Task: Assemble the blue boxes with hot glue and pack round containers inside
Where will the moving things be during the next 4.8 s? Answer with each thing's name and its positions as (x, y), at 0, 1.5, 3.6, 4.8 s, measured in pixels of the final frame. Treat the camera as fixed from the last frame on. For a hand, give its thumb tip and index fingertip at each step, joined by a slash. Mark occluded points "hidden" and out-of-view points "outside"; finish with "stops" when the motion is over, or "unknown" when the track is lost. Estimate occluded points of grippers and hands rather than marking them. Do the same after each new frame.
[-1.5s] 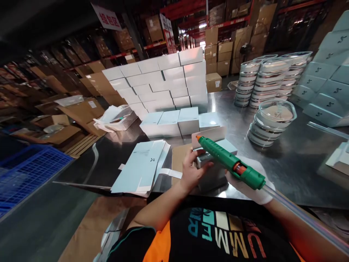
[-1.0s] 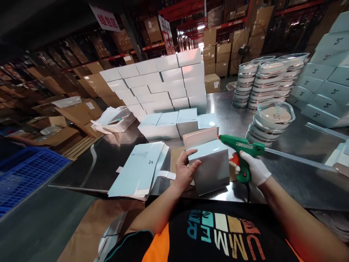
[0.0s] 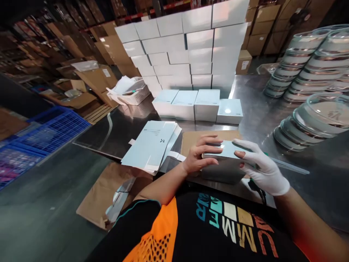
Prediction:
light blue cardboard box: (222, 160) (246, 102) stops
light blue cardboard box: (150, 145) (172, 138) (233, 154) (231, 162)
left hand: (219, 163)/(220, 153) (159, 124)/(157, 125) (222, 173)/(212, 153) (227, 150)/(216, 134)
right hand: (239, 162)/(234, 155) (252, 118)/(244, 116) (294, 180)/(253, 132) unknown

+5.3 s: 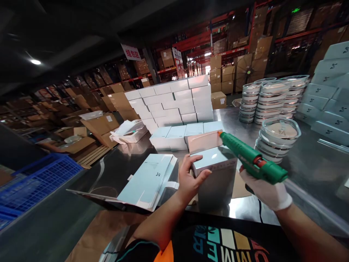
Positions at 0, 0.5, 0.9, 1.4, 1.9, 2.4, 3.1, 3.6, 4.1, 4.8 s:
light blue cardboard box: (214, 177) (214, 181) (217, 180) (216, 181) (186, 127) (213, 156) (221, 180) (215, 183) (219, 181) (219, 176)
round clear container: (280, 132) (280, 132) (280, 132) (280, 132) (281, 131) (278, 125) (228, 159) (220, 159) (214, 159) (216, 171)
left hand: (209, 169)/(202, 158) (200, 163)/(198, 155) (206, 173)/(197, 156) (215, 181)/(215, 170) (183, 153)/(169, 138) (202, 175)/(191, 159) (211, 195)/(205, 175) (211, 197)/(206, 177) (211, 199)/(206, 176) (211, 191)/(203, 169)

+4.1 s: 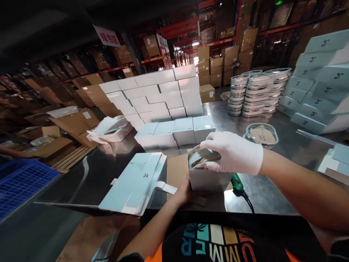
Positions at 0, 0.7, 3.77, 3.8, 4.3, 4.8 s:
light blue cardboard box: (210, 177) (210, 173) (192, 170) (193, 170) (203, 181) (199, 188)
round clear container: (203, 159) (205, 169) hidden hidden hidden hidden
left hand: (202, 195)/(196, 173) (202, 190)/(193, 167) unknown
right hand: (202, 165)/(201, 151) (240, 182)/(247, 154) (205, 170)/(207, 160) (205, 171)/(206, 162) (208, 204)/(209, 184) (215, 184)/(209, 186)

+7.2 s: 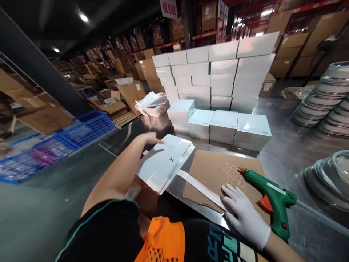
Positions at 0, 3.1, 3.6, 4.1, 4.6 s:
green hot glue gun: (271, 195) hidden outside stops
light blue cardboard box: (162, 161) (248, 214) (253, 218) (266, 239) (263, 240)
left hand: (170, 133)/(160, 132) (241, 196)/(229, 170) (239, 190)/(230, 167) (245, 208)/(240, 189) (251, 219)/(256, 205)

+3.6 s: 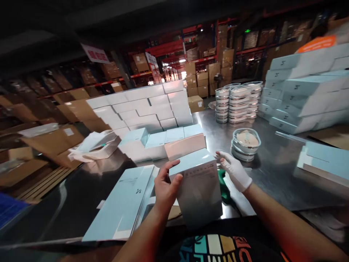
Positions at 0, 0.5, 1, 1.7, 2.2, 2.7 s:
light blue cardboard box: (196, 186) (200, 191) (196, 189) (181, 141) (237, 135) (217, 150)
round clear container: (246, 140) (246, 140) (246, 140) (241, 141) (252, 151) (275, 133)
left hand: (181, 172)/(177, 163) (188, 181)/(184, 173) (192, 185)/(193, 176) (174, 154)/(155, 135) (226, 154)/(227, 151) (205, 168)/(193, 152)
right hand: (215, 158)/(213, 158) (214, 186)/(209, 171) (210, 179)/(202, 174) (240, 142)/(235, 141) (253, 150)/(250, 151) (298, 130)/(294, 131)

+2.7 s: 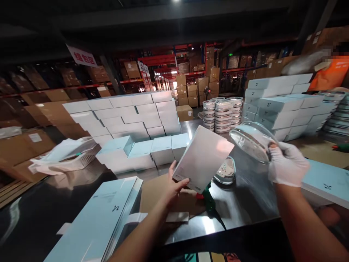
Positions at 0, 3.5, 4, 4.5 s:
green hot glue gun: (207, 196) (207, 190) (202, 176) hidden
light blue cardboard box: (202, 158) (178, 188) (175, 186) (171, 188)
left hand: (189, 177)/(179, 160) (172, 187)/(167, 178) (172, 189)/(167, 179) (165, 189)/(160, 180)
right hand: (267, 141)/(265, 142) (205, 193)/(207, 196) (199, 182)/(205, 186) unknown

